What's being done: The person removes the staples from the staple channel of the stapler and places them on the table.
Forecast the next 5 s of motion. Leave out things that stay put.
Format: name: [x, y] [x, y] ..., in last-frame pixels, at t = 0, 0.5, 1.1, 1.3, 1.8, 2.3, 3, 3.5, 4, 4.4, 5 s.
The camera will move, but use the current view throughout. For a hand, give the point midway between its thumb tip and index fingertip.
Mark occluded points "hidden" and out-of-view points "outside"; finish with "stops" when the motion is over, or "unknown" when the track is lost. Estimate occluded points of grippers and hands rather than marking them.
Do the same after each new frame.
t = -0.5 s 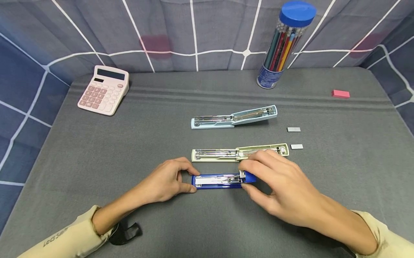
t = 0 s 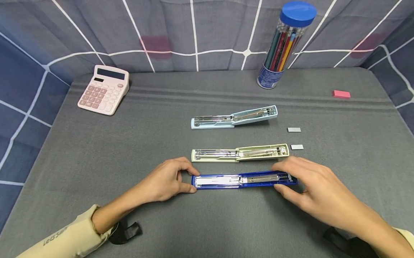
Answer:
right hand: [269, 181] [262, 182] [216, 194] [214, 194] [210, 193] [202, 191] [195, 182] [194, 185] [194, 184] [194, 186] [201, 182]

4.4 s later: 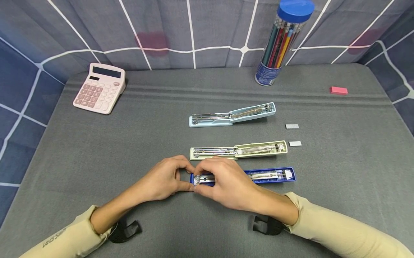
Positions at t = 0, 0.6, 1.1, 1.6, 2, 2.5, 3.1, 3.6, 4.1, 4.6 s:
silver strip of staples: [206, 178] [208, 178] [212, 176] [220, 171] [233, 167] [272, 155] [319, 157] [328, 159] [310, 166] [307, 165]
right hand: [192, 185] [199, 181] [206, 180] [213, 172] [228, 170] [264, 159] [318, 158] [324, 160] [308, 169] [302, 169]

